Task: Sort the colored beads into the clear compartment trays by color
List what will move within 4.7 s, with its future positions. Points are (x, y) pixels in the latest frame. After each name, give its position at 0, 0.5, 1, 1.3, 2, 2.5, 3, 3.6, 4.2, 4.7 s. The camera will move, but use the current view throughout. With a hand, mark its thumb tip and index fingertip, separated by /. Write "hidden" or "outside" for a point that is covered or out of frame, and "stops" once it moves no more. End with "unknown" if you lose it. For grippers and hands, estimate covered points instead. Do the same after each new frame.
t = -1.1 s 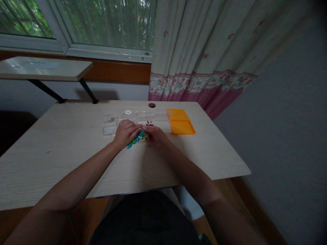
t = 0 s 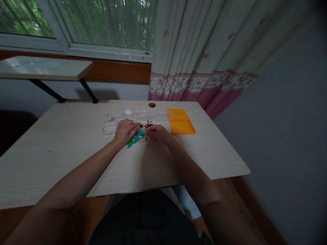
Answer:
dark brown bead: hidden hidden hidden (147, 136) (144, 128) (143, 127) stops
right hand: (145, 132)/(145, 134) (149, 139)/(147, 139) (149, 137)/(147, 138) (148, 136)/(147, 137) (144, 129)/(145, 130) (144, 129)/(144, 130) (143, 129)/(143, 130) (144, 128)/(143, 129) (144, 128)/(143, 130) (144, 138)/(143, 139)

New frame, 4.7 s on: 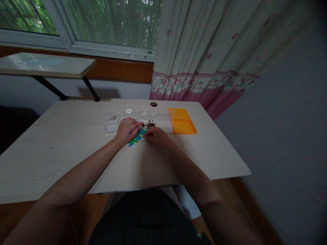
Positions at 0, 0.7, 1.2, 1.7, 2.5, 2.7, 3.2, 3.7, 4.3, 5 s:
dark brown bead: hidden hidden (144, 135) (147, 129) (146, 126) stops
right hand: (146, 137)/(144, 138) (146, 136)/(143, 136) (147, 135)/(145, 135) (148, 130)/(146, 130) (146, 127)/(146, 128) stops

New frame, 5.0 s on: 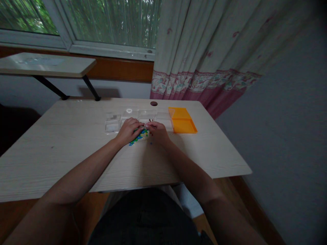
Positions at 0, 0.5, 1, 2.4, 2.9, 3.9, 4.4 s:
left hand: (143, 129)/(144, 126) (142, 127)/(145, 124) (141, 126)/(143, 123) (139, 124)/(140, 123) (134, 119)/(137, 115) (129, 135)/(135, 134) (131, 135)/(138, 132)
right hand: (145, 125)/(144, 127) (145, 126)/(144, 129) (153, 120)/(150, 122) (153, 120)/(153, 123) (147, 128)/(145, 128) (149, 134)/(142, 132) (146, 135)/(141, 133)

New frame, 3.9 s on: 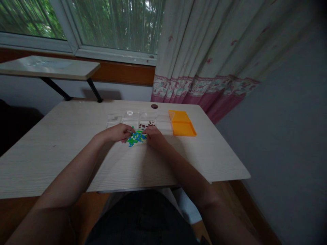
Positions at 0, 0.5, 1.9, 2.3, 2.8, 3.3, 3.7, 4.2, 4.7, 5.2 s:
left hand: (129, 136)/(135, 135) (131, 136)/(139, 134) (134, 144)/(136, 137) (133, 145)/(135, 138) (133, 144)/(136, 138) (137, 136)/(137, 134) (137, 135)/(136, 135) (135, 129)/(135, 131) (127, 127)/(128, 126) (127, 128)/(129, 127)
right hand: (149, 136)/(142, 134) (146, 136)/(141, 135) (143, 139)/(141, 136) (137, 140)/(134, 138) (138, 140)/(138, 139) (141, 134)/(140, 134) (141, 133)/(140, 134) (142, 131)/(140, 131) (144, 131)/(142, 131) (142, 141)/(141, 139)

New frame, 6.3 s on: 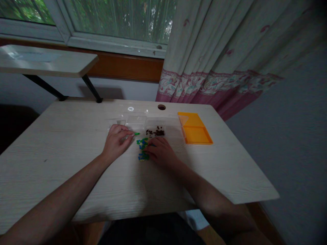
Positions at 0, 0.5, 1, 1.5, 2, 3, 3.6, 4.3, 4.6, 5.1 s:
green bead: hidden hidden hidden hidden hidden (133, 177) (133, 177) (134, 164) (149, 139) (143, 144)
left hand: (133, 135)/(134, 135) (132, 136)/(134, 134) (131, 133)/(131, 132) (130, 133)/(131, 131) (139, 145)/(143, 137) (137, 142)/(143, 138) (137, 142)/(144, 138) (136, 142)/(144, 138) (138, 144)/(144, 139) (140, 148)/(144, 143)
right hand: (147, 153)/(144, 151) (149, 151)/(146, 149) (151, 141)/(151, 141) (152, 142)/(151, 141) (150, 143)/(149, 142) (141, 172)/(139, 164) (137, 177)/(137, 174) (135, 166)/(135, 166) (149, 141)/(148, 142) (144, 146)/(143, 148)

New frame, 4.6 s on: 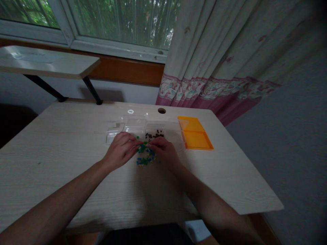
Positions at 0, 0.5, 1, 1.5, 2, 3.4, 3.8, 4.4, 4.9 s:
green bead: (149, 144) (142, 148) (134, 142) hidden hidden hidden hidden hidden hidden
left hand: (137, 148)/(143, 143) (139, 152)/(143, 147) (133, 144)/(135, 142) (130, 138)/(130, 141) (129, 138)/(129, 141) (131, 140)/(134, 135) (139, 156)/(144, 147) (139, 154)/(143, 149) (137, 150)/(140, 147)
right hand: (148, 145)/(148, 146) (143, 150)/(142, 152) (149, 146)/(145, 145) (146, 154)/(143, 152) (146, 154)/(145, 153) (147, 150)/(146, 148) (146, 149)/(146, 150) (144, 151)/(141, 153) (151, 142)/(150, 143)

